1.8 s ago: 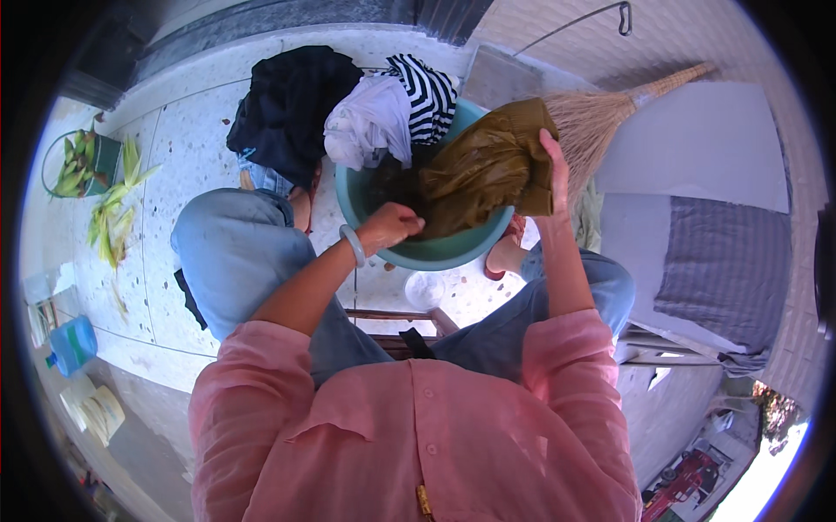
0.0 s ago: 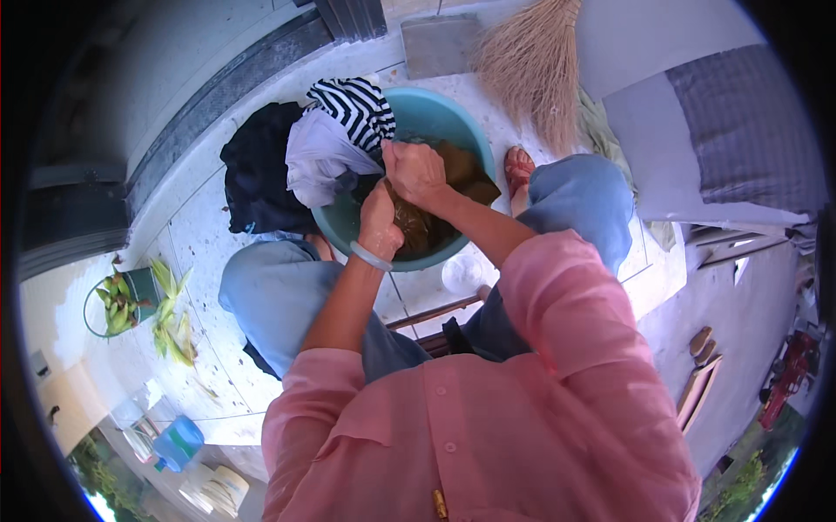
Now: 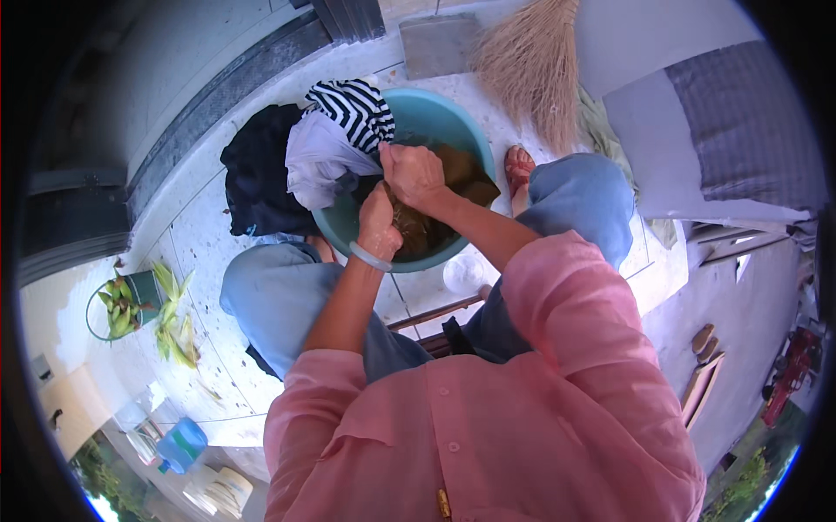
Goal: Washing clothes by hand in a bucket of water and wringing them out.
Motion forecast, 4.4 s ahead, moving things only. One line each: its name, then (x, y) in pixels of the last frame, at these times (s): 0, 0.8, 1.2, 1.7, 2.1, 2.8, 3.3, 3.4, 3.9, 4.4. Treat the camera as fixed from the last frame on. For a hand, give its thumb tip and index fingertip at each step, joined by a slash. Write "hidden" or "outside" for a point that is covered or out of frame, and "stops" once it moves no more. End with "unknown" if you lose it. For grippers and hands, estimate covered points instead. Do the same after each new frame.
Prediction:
olive-brown garment: (431, 205) (399, 192) (406, 182) (407, 223) (405, 223) (349, 210) (394, 186) (392, 197) (401, 209) (397, 172)
left hand: (385, 174)/(396, 176) (369, 190)/(374, 176) (357, 169)/(372, 165) (358, 186)/(372, 184) (384, 183)/(397, 188) (270, 171)/(317, 170) (420, 248)/(402, 236) (421, 263)/(406, 247) (387, 259)/(373, 238) (392, 228)/(366, 166)
right hand: (376, 154)/(389, 166) (408, 187)/(393, 169) (427, 139)/(420, 107) (359, 179)/(370, 191) (375, 159)/(390, 176) (419, 218)/(402, 191) (418, 218)/(393, 192) (410, 236)/(390, 220) (416, 230)/(406, 222) (410, 170)/(380, 153)

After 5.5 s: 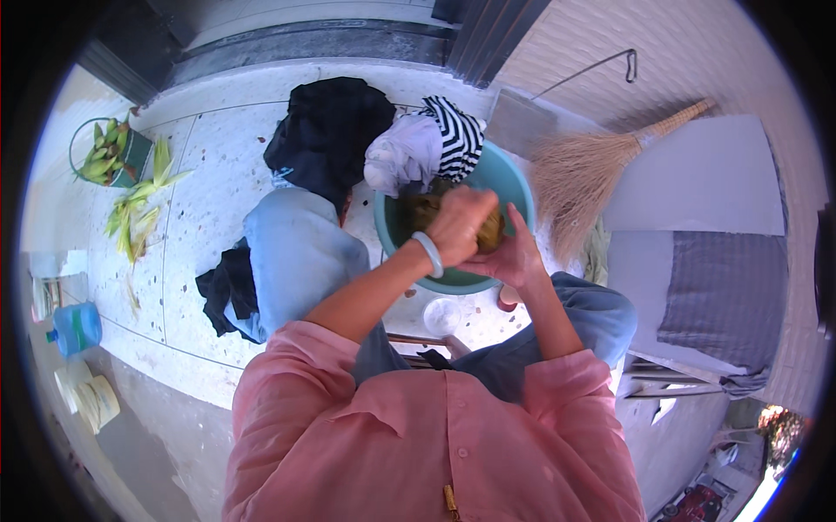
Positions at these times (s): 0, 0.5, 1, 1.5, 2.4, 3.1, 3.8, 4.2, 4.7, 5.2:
olive-brown garment: (481, 226) (489, 234) (465, 245) (472, 228) (450, 221) (450, 267) (500, 266) (524, 261) (534, 220) (502, 242)
left hand: (477, 229)/(492, 210) (463, 241)/(456, 229) (470, 212)/(469, 215) (468, 218)/(457, 208) (442, 235)/(423, 219) (477, 210)/(445, 203) (475, 211)/(464, 204) (495, 202)/(472, 162) (436, 172)/(489, 187) (476, 167)/(491, 175)
right hand: (514, 204)/(483, 222) (513, 226)/(495, 217) (483, 246)/(454, 242) (468, 226)/(447, 224) (407, 249)/(402, 257) (489, 216)/(467, 213) (478, 248)/(466, 259) (491, 245)/(477, 263) (531, 205)/(487, 200) (482, 246)/(478, 244)

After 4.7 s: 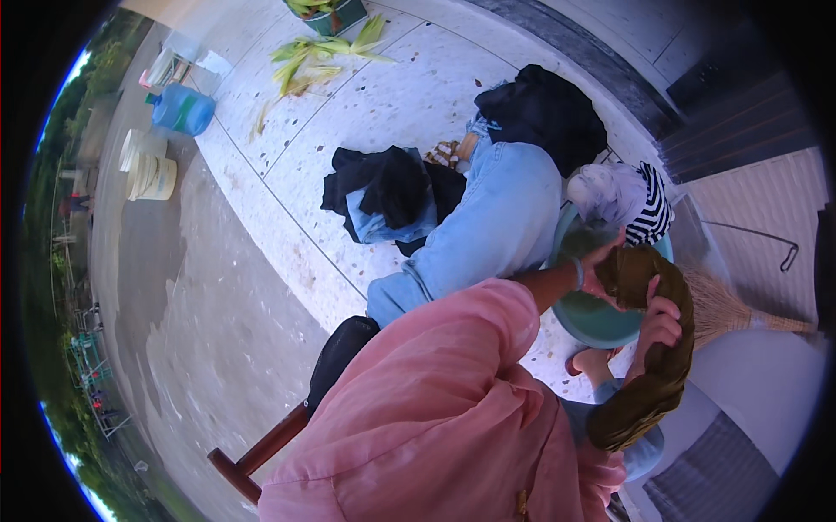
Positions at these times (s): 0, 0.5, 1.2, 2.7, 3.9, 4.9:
olive-brown garment: (664, 320) (629, 318) (641, 307) (403, 178) (408, 178) (345, 201)
blue denim garment: (379, 224) (379, 224) (379, 224) (368, 218) (323, 166) (517, 127)
left hand: (620, 226)/(645, 268) (647, 245)/(652, 260) (658, 246)/(640, 230) (376, 217)/(371, 216) (320, 186)/(326, 172) (333, 89)/(371, 89)
right hand: (673, 308)/(651, 280) (624, 311)/(615, 306) (615, 338)/(621, 315) (384, 202)/(419, 191) (389, 176)/(390, 173) (631, 116)/(621, 106)

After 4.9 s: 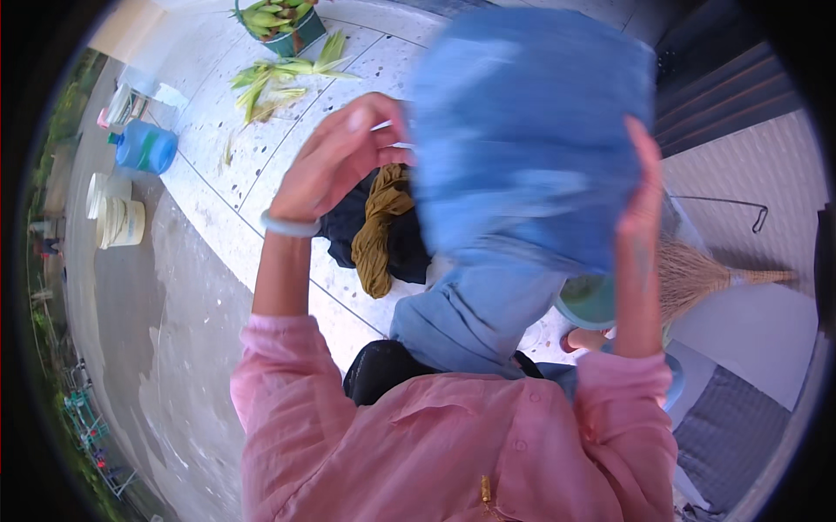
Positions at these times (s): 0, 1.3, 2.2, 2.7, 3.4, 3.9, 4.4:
olive-brown garment: (379, 228) (401, 196) (302, 265) (311, 248) (345, 237) (371, 240) (380, 228)
black garment: (366, 228) (366, 228) (353, 235) (371, 234) (382, 239) (384, 212) (385, 205)
mustard and white striped garment: (418, 169) (418, 169) (418, 169) (418, 169) (395, 192) (419, 74) (715, 187)
left hand: (360, 110)/(393, 110) (405, 235)/(370, 207) (306, 243)/(306, 234) (323, 242)/(318, 232) (358, 232)/(345, 221) (354, 208)/(350, 211) (375, 204)/(355, 229)
right hand: (631, 131)/(617, 118) (435, 198)/(437, 194) (398, 234)/(408, 233) (420, 184)/(430, 181) (389, 197)/(400, 202) (473, 41)/(480, 55) (818, 236)/(804, 197)

